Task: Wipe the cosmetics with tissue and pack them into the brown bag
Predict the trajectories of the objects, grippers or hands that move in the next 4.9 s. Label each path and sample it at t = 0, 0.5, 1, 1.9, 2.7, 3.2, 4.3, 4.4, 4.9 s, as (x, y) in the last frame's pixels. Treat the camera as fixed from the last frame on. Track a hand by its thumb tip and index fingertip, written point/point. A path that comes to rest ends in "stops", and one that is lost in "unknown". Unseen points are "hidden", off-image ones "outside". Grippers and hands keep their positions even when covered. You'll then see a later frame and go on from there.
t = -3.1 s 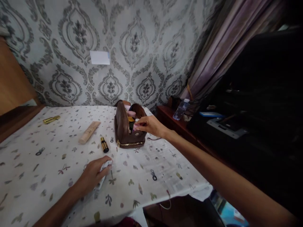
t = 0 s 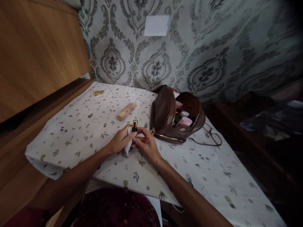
white tissue: (128, 144) (131, 138) (126, 148) (125, 145) (125, 137) (136, 148) (121, 134) (120, 135) (123, 133)
small black and gold bottle: (134, 127) (138, 135) (135, 137) (138, 136) (130, 133) (137, 127) (128, 135) (127, 137) (125, 137)
left hand: (136, 132)/(135, 132) (137, 138)/(137, 137) (135, 132)/(134, 136) (139, 144)/(138, 140) (127, 120)/(129, 122) (140, 145)/(141, 132) (129, 122)/(130, 119) (130, 124)/(130, 122) (130, 123)/(124, 122)
right hand: (132, 137)/(134, 130) (140, 130)/(139, 127) (137, 134)/(134, 132) (144, 128)/(143, 130) (128, 141)/(132, 142) (135, 134)/(139, 135) (132, 138)/(128, 144) (132, 139)/(127, 144) (127, 141)/(129, 144)

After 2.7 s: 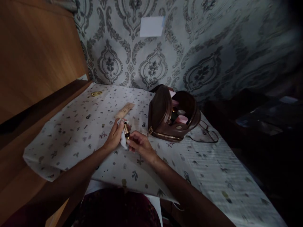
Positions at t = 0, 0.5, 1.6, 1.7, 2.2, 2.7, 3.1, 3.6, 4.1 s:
white tissue: (123, 136) (134, 147) (118, 134) (118, 134) (121, 133) (116, 132) (129, 134) (120, 143) (119, 138)
small black and gold bottle: (127, 132) (134, 127) (125, 134) (125, 136) (122, 137) (124, 140) (131, 140) (126, 137) (180, 97)
left hand: (124, 120)/(126, 122) (137, 143)/(139, 131) (126, 121)/(127, 119) (127, 123)/(127, 121) (127, 122)/(121, 122) (115, 113)/(116, 122) (132, 133)/(128, 138) (130, 124)/(127, 128) (130, 121)/(126, 126)
right hand: (125, 140)/(129, 141) (132, 133)/(136, 134) (129, 137)/(126, 143) (129, 138)/(125, 143) (125, 140)/(127, 143) (126, 144)/(125, 144) (133, 133)/(133, 141) (132, 139)/(128, 137) (186, 97)/(185, 97)

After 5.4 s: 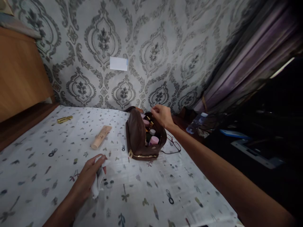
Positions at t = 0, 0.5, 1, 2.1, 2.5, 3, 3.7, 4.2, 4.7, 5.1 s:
white tissue: (98, 180) (95, 170) hidden (97, 165) (94, 172) (90, 179) (92, 176) (94, 174) (108, 165) (104, 164)
shiny gold cosmetic tube: (64, 119) (64, 119) (68, 117) (106, 164) (106, 166) (101, 165) (102, 163) (102, 162) (110, 154) (108, 154)
left hand: (107, 154)/(105, 161) (97, 147)/(101, 154) (67, 119)/(66, 117) (104, 165)/(108, 162) (106, 158)/(109, 153) (100, 148)/(104, 156) (110, 164)/(105, 170) (96, 144)/(100, 152) (113, 162)/(108, 146) (110, 157)/(108, 146)
right hand: (151, 110)/(151, 113) (112, 159)/(116, 165) (103, 160)/(107, 167) (112, 160)/(111, 160) (109, 163)/(112, 162) (110, 167)/(111, 163) (108, 162)/(109, 172) (107, 168)/(110, 166) (111, 171)/(112, 167) (110, 169)/(109, 166)

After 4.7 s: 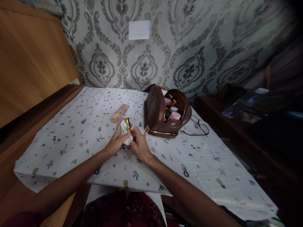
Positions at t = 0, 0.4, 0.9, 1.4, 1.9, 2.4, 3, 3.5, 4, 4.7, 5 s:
white tissue: (126, 134) (123, 132) (124, 134) (126, 131) (112, 125) (117, 132) stops
shiny gold cosmetic tube: (128, 125) (126, 125) (128, 126) (133, 130) (122, 137) (122, 141) (125, 131) (177, 96) (174, 100) hidden hidden
left hand: (131, 131)/(126, 119) (128, 126)/(126, 119) (131, 128)/(129, 122) (132, 134)/(132, 132) (118, 121)/(117, 127) (122, 126)/(120, 132) (121, 122)/(120, 129) stops
right hand: (129, 139)/(130, 135) (128, 138)/(127, 135) (127, 142)/(126, 135) (133, 129)/(132, 124) (124, 142)/(127, 140) (122, 138)/(126, 142) (125, 140)/(129, 136) (179, 98)/(181, 93) (176, 100)/(177, 102) (175, 96)/(170, 93) (164, 90)/(164, 92)

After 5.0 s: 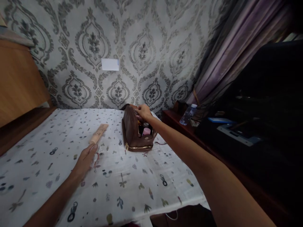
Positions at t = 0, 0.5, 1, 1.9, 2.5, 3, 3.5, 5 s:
white tissue: (95, 158) (95, 158) (86, 141) (91, 171) (121, 163) hidden hidden hidden
peach squeeze tube: (98, 134) (98, 134) (98, 134) (101, 159) (102, 157) (107, 158) (106, 156) (107, 155)
left hand: (100, 143)/(98, 151) (101, 144)/(99, 152) (90, 133)/(90, 138) (91, 165)/(95, 166) (121, 165)/(120, 161) (96, 150)/(96, 151) (90, 149)/(90, 153) (110, 151)/(106, 153)
right hand: (136, 110)/(136, 111) (136, 109)/(135, 110) (138, 109)/(136, 108) (107, 158)/(104, 156) (116, 171)/(114, 149) (114, 169)/(114, 153) (112, 160)/(115, 160) (115, 158)/(116, 150)

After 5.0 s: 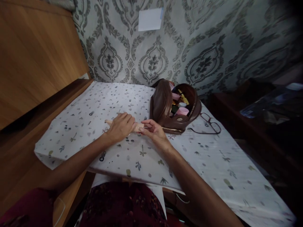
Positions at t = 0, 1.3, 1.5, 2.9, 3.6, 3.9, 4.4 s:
white tissue: hidden (131, 137) (119, 135) (105, 130) (112, 113) (113, 110) (121, 111)
peach squeeze tube: (132, 127) (131, 129) (128, 130) (123, 132) (130, 119) stops
left hand: (136, 123)/(132, 124) (138, 124)/(134, 128) (125, 123)/(120, 128) (114, 137)/(106, 132) (108, 100)/(112, 108) (105, 100)/(111, 104) (117, 103)/(123, 106)
right hand: (139, 129)/(142, 123) (136, 134)/(139, 127) (135, 136)/(138, 126) (135, 135)/(135, 128) (141, 126)/(145, 124) (138, 127)/(143, 126) (132, 133)/(134, 129)

